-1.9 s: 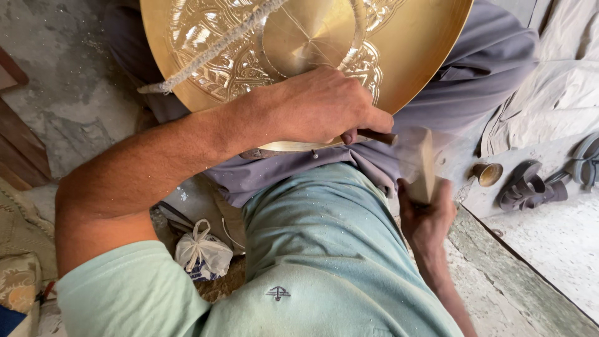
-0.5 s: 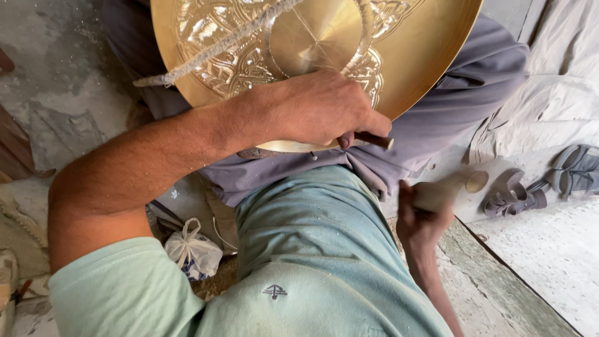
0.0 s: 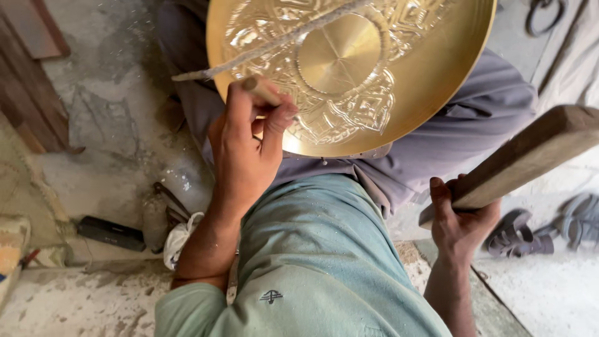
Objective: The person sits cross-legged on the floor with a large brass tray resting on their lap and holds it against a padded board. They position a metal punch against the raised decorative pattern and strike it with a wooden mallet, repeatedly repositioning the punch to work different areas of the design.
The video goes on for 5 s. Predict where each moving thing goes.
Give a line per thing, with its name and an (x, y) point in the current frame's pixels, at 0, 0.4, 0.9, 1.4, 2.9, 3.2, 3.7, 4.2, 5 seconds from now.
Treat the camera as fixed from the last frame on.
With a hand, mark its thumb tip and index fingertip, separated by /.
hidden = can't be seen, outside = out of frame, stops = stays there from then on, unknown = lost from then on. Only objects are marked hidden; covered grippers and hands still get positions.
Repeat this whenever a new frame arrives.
wooden bar mallet: (515, 164) (487, 47) outside (330, 19) (319, 85) (327, 92) (331, 74) (323, 88) (334, 88)
small metal punch: (269, 96) (263, 110) (242, 125) (256, 109) (268, 134) (275, 134) (271, 132) hidden hidden
left hand: (295, 106)/(277, 93) (283, 102)/(265, 100) (257, 116)/(245, 116) (274, 99)/(258, 101) (276, 111)/(266, 117) (280, 108)/(278, 128) (281, 112)/(273, 117) (282, 118)/(280, 131) (285, 118)/(277, 125)
right hand: (436, 183)/(459, 181) (488, 119)/(528, 59) (475, 25)/outside outside (322, 74)/(284, 34) (325, 84)/(301, 49) (370, 59)/(344, 25) (380, 47)/(332, 21) (359, 64)/(323, 41)

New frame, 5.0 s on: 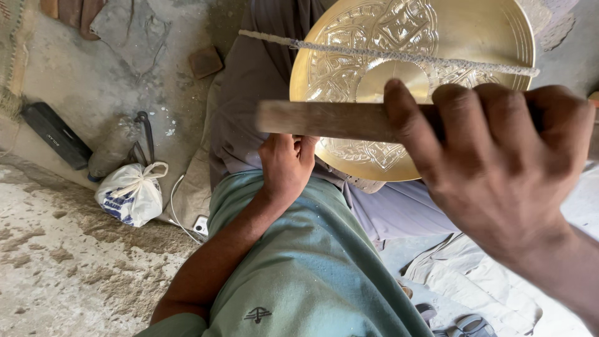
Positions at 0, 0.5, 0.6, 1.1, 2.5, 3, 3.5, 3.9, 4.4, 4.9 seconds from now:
wooden bar mallet: (393, 123) (388, 121) (378, 127) (391, 125) (386, 131) (369, 116) (392, 129) (382, 126) (387, 138) (397, 137)
left hand: (314, 129)/(304, 130) (316, 128)/(305, 131) (317, 129)/(307, 131) (317, 129)/(307, 132) (316, 139)/(308, 138) (322, 137)/(306, 139) (319, 136)/(307, 139) (324, 138)/(310, 136) (323, 141)/(311, 141) (321, 143)/(308, 140)
right hand: (420, 117)/(409, 86) (422, 121)/(417, 86) (427, 121)/(420, 84) (425, 117)/(413, 89) (426, 137)/(415, 99) (420, 126)/(427, 97) (427, 124)/(426, 87) (443, 129)/(439, 94) (431, 134)/(426, 97) (437, 132)/(429, 103)

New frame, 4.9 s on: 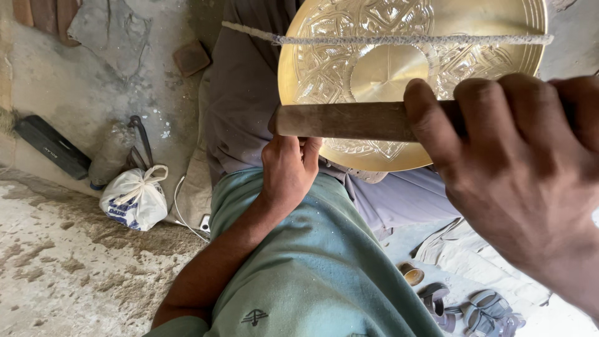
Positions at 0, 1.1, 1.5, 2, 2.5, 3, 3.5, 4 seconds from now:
engraved brass tray: (404, 66) (404, 66) (404, 66) (404, 66) (409, 80) (392, 90) stops
wooden bar mallet: (398, 122) (407, 124) (384, 138) (508, 129) (525, 135) (503, 167) (458, 168) (438, 174)
small metal punch: hidden hidden hidden (265, 109) (279, 122) (348, 123) (358, 124) (356, 133)
left hand: (319, 132)/(304, 130) (324, 136)/(310, 132) (321, 141)/(313, 138) (289, 109)/(276, 100) (296, 126)/(285, 122) (350, 137)/(353, 108) (355, 144)/(359, 118) (353, 148)/(357, 126)
right hand: (442, 113)/(430, 81) (454, 124)/(445, 86) (446, 120)/(437, 90) (460, 161)/(505, 157) (469, 151)/(500, 149) (444, 202)/(477, 201) (465, 208)/(498, 179) (455, 201)/(484, 175)

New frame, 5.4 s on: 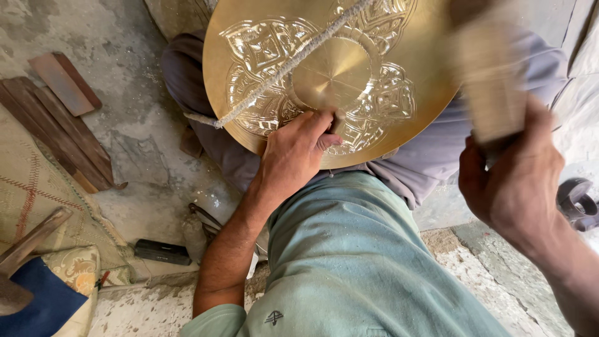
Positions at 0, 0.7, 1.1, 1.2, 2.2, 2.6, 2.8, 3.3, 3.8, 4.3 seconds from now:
wooden bar mallet: (490, 84) (453, 91) (454, 104) (445, 96) (427, 120) (438, 111) (449, 99) (422, 113) (425, 117) (426, 118)
small metal punch: (337, 122) (332, 123) (337, 123) (337, 123) (332, 128) (313, 118) (321, 120) (327, 127) (334, 126) (330, 129)
left hand: (342, 139)/(335, 115) (339, 138)/(330, 113) (342, 140)/(334, 115) (342, 140)/(334, 115) (340, 138)/(329, 115) (332, 130)/(321, 117) (336, 132)/(322, 121) (340, 134)/(324, 125) stops
right hand: (476, 133)/(493, 101) (475, 133)/(507, 106) (478, 133)/(497, 90) (476, 133)/(494, 97) (484, 131)/(485, 95) (494, 146)/(501, 102) (497, 138)/(513, 89) (481, 121)/(481, 81) (482, 131)/(481, 101) (485, 129)/(485, 88)

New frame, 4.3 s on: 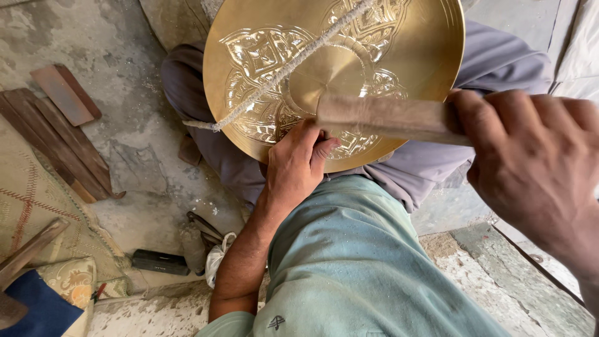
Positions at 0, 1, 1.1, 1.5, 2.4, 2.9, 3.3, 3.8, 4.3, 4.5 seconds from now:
wooden bar mallet: (421, 121) (427, 106) (436, 87) (423, 113) (419, 112) (423, 122) (432, 92) (422, 113) (420, 113) (425, 119)
left hand: (339, 139)/(325, 130) (340, 141)/(326, 129) (340, 141)/(328, 126) (341, 141)/(328, 127) (341, 141)/(329, 128) (342, 140)/(329, 129) (338, 138)/(321, 131) (344, 142)/(331, 119) (344, 141)/(329, 128) (346, 142)/(331, 129)
right hand: (479, 130)/(477, 90) (477, 128)/(491, 81) (479, 133)/(489, 87) (481, 135)/(486, 85) (478, 133)/(486, 90) (484, 135)/(476, 101) (478, 125)/(494, 74) (480, 124)/(484, 82) (476, 121)/(474, 83) (483, 135)/(476, 92)

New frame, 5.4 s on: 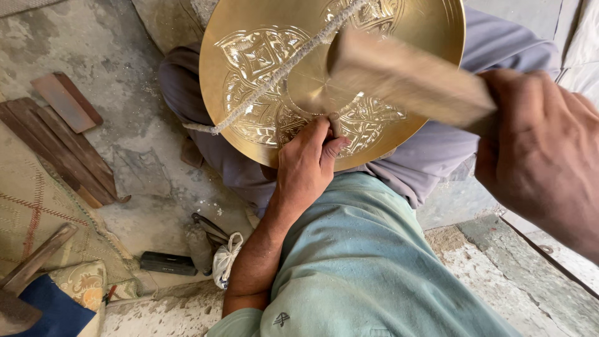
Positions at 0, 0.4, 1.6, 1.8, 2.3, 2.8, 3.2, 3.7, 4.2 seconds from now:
wooden bar mallet: (429, 89) (425, 93) (409, 88) (405, 81) (431, 97) (445, 84) (435, 125) (436, 124) (440, 132)
small metal punch: (335, 125) (333, 125) (324, 130) (323, 130) (275, 129) (311, 121) (326, 126) stops
left hand: (348, 139)/(333, 129) (347, 138)/(332, 131) (346, 138)/(327, 136) (345, 139)/(327, 138) (296, 134)/(279, 123) (324, 134)/(311, 115) (329, 138)/(330, 116) stops
right hand: (495, 121)/(491, 78) (489, 116)/(482, 79) (490, 103)/(481, 58) (491, 97)/(473, 57) (505, 118)/(497, 64) (468, 120)/(488, 68) (459, 134)/(474, 101) (467, 134)/(482, 96) (456, 134)/(468, 103)

